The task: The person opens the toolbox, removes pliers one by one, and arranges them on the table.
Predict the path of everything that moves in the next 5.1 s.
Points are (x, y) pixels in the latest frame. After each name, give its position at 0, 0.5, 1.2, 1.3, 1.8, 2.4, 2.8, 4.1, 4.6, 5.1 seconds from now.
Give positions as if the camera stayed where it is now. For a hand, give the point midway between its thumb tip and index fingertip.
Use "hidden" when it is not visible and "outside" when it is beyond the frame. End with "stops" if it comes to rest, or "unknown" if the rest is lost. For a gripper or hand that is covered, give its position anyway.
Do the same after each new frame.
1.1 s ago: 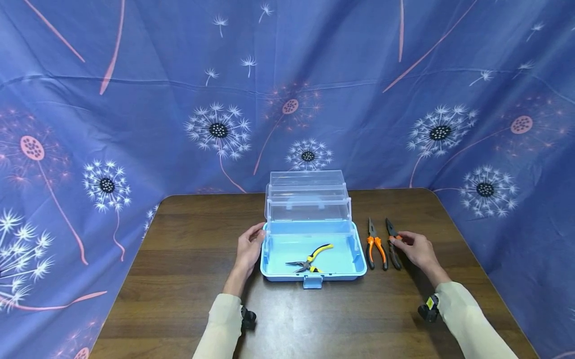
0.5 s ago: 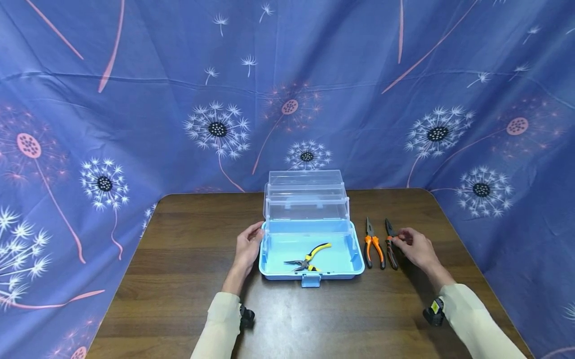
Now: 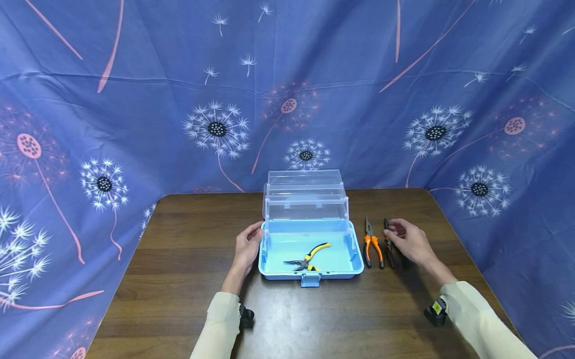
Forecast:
yellow and black needle-nose pliers: (306, 261) (306, 261) (306, 261) (306, 261) (306, 261) (307, 262) (306, 262) (305, 263) (314, 256) (323, 243)
right hand: (395, 228) (379, 225) (348, 234) (344, 238) (326, 252) (314, 262) (312, 265) (308, 269) (315, 263) (324, 244)

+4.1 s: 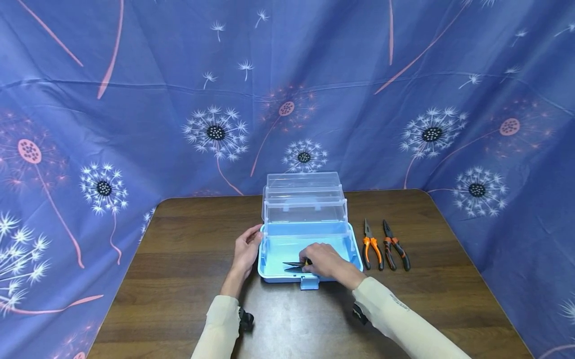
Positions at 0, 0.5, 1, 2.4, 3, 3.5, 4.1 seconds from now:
yellow and black needle-nose pliers: (305, 264) (313, 258) (322, 245) (375, 228) (401, 234) (420, 240) (421, 247)
right hand: (307, 270) (313, 265) (322, 245) (383, 222) (409, 227) (427, 234) (426, 242)

